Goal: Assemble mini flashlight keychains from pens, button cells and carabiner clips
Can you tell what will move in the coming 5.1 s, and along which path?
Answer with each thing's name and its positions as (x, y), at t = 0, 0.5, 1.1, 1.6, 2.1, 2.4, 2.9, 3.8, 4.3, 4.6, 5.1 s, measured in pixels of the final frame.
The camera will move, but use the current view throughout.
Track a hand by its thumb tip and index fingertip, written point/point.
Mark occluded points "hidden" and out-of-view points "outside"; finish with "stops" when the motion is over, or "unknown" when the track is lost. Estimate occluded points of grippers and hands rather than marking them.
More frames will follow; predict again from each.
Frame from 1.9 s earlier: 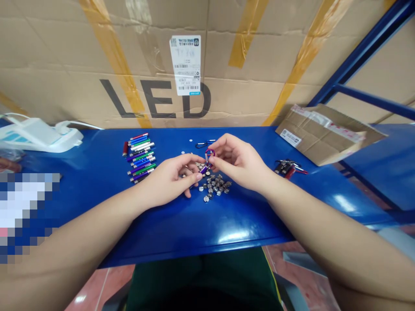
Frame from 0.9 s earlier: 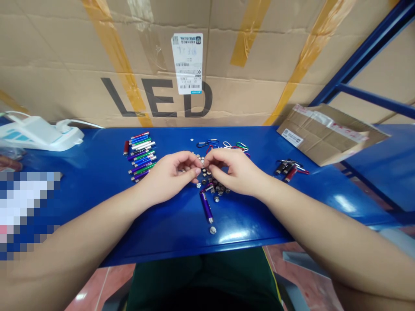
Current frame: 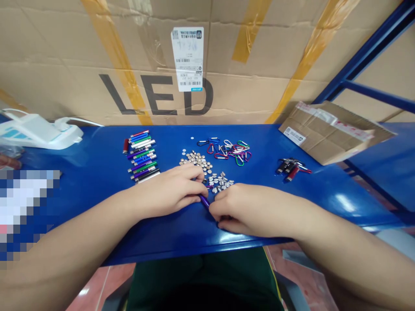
purple mini flashlight: (205, 202) (202, 174) (205, 193) (188, 185) (184, 170) (184, 185) (189, 186) (188, 191) (193, 187) (192, 182) (188, 167)
magenta carabiner clip: (208, 184) (207, 181) (205, 177) (202, 171) (203, 170) (205, 172) (203, 171) (202, 171) (202, 167) stops
left hand: (202, 195)/(206, 198) (196, 173)/(201, 169) (199, 186)/(204, 182) (202, 176)/(202, 163) (204, 173)/(202, 164) (204, 173)/(201, 164) (205, 175)/(202, 166) (208, 181)/(198, 169) (205, 180)/(201, 165) (206, 171)/(198, 167) (205, 172)/(200, 164)
right hand: (223, 221)/(229, 228) (217, 191)/(221, 181) (206, 182)/(211, 177) (207, 184)/(217, 179) (207, 182)/(219, 180) (209, 182)/(225, 183) (206, 180)/(224, 183) (205, 180)/(221, 181) (204, 175)/(218, 177) (203, 176)/(214, 177) (207, 165)/(202, 164)

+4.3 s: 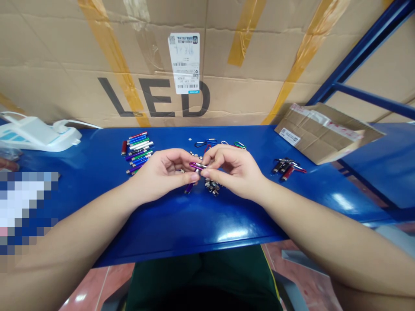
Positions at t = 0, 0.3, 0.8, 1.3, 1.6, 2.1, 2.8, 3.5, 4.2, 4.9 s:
purple mini flashlight: (190, 187) (188, 182) (185, 168) (186, 173) (184, 173) (190, 169) (195, 171) (176, 166) (163, 154) (165, 163)
magenta carabiner clip: (198, 167) (196, 167) (198, 164) (203, 173) (206, 170) (208, 162) (199, 160) (231, 153) stops
left hand: (202, 179)/(197, 165) (202, 171)/(195, 167) (202, 172)/(197, 164) (201, 175)/(201, 165) (200, 173)/(199, 164) (204, 172)/(193, 167) (208, 177)/(195, 164) (188, 167)/(190, 161) (170, 157)/(173, 148) (168, 165)/(170, 163)
right hand: (200, 174)/(213, 177) (199, 176)/(210, 176) (204, 166)/(198, 165) (199, 183)/(202, 172) (200, 182)/(203, 167) (207, 165)/(201, 164) (199, 162)/(205, 162) (231, 153)/(234, 154) (234, 146)/(236, 147) (232, 148)/(237, 150)

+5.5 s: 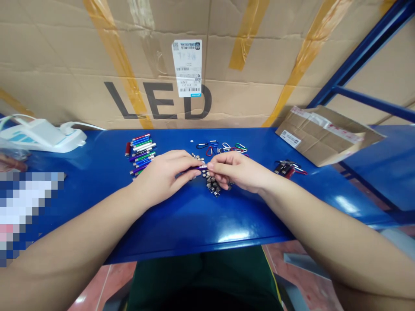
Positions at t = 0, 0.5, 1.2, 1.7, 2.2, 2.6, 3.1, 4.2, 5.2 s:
purple mini flashlight: (197, 168) (193, 171) (187, 161) (176, 158) (180, 159) (175, 160) (194, 163) (180, 160) (162, 167)
left hand: (198, 171)/(203, 166) (197, 158)/(194, 169) (198, 159)/(193, 163) (190, 161)/(188, 159) (185, 155)/(187, 158) (190, 162)/(188, 161) (194, 165)/(189, 162) (183, 165)/(178, 162) (164, 169)/(166, 169)
right hand: (203, 167)/(211, 175) (201, 173)/(210, 180) (201, 166)/(210, 172) (207, 161)/(213, 167) (208, 161)/(214, 166) (209, 164)/(217, 170) (210, 167)/(219, 172) (204, 182)/(202, 181) (198, 187)/(193, 188)

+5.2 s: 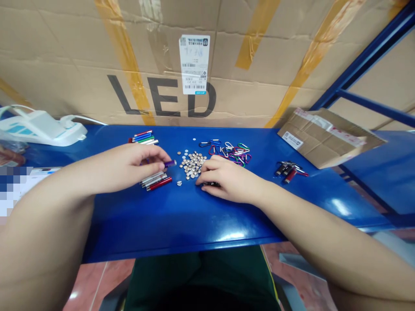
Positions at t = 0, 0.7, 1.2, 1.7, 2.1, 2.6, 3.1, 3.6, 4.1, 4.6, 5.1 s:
purple mini flashlight: (167, 164) (163, 177) (159, 168) (159, 167) (161, 165) hidden hidden hidden hidden hidden hidden
black mini flashlight: (279, 170) (279, 170) (279, 170) (269, 162) (261, 159) (215, 165) (180, 163) (182, 162) (185, 166) (192, 163) (192, 162)
blue carabiner clip: hidden hidden hidden (272, 156) (265, 150) (220, 154) (205, 156) (205, 155) (205, 152) (195, 153) (191, 151)
left hand: (170, 166)/(170, 166) (160, 183)/(157, 181) (157, 169)/(153, 165) (165, 170)/(159, 165) (175, 168)/(169, 165) (202, 183)/(206, 161) (194, 162)/(200, 157) (195, 162)/(198, 160) (198, 167)/(200, 152) (199, 169)/(196, 146) (198, 167)/(196, 145)
right hand: (202, 186)/(197, 186) (288, 154)/(288, 152) (292, 164)/(292, 158) (278, 162)/(271, 156) (264, 152)/(269, 155) (218, 156)/(234, 150) (202, 167)/(206, 155) (203, 163)/(203, 155) (202, 158)/(204, 152) (197, 157)/(199, 154) (197, 157)/(199, 153)

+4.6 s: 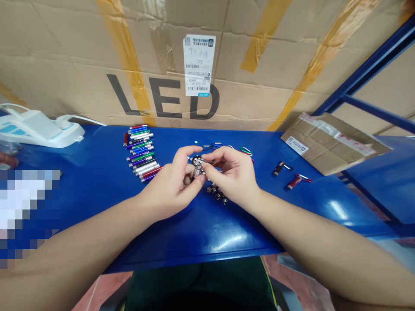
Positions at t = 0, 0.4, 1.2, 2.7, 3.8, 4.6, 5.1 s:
black mini flashlight: (196, 172) (196, 171) (190, 169) (199, 172) (181, 160) (203, 180) (187, 169)
blue carabiner clip: (200, 161) (195, 159) (219, 147) stops
left hand: (203, 177)/(200, 152) (203, 175)/(200, 151) (204, 173)/(191, 167) (201, 175)/(199, 179) (184, 158)/(182, 171) (207, 179)/(199, 190) (197, 170)/(195, 167)
right hand: (202, 164)/(204, 161) (202, 165)/(204, 160) (222, 152)/(219, 147) (209, 173)/(218, 182) (227, 165)/(238, 170) (227, 168)/(237, 175) (227, 169)/(234, 176)

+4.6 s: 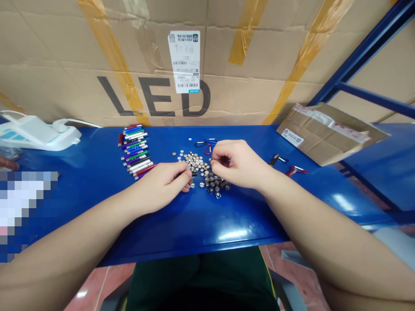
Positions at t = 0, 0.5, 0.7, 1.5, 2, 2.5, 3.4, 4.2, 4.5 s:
black mini flashlight: (193, 175) (178, 165) (177, 161) (195, 161) (193, 165) (194, 169) (192, 168) (194, 167) (196, 171)
left hand: (195, 173)/(189, 184) (187, 166)/(186, 163) (186, 163)/(187, 158) (198, 163)/(192, 157) (195, 166)/(193, 163) (194, 162)/(189, 176) (192, 160)/(188, 173) (190, 170)/(195, 169) (190, 176)/(195, 176)
right hand: (216, 162)/(224, 168) (216, 163)/(223, 169) (216, 163)/(221, 169) (204, 164)/(216, 172) (202, 167)/(212, 176) (201, 169)/(211, 177) (198, 169)/(209, 180) (195, 164)/(212, 180) (190, 161)/(213, 178)

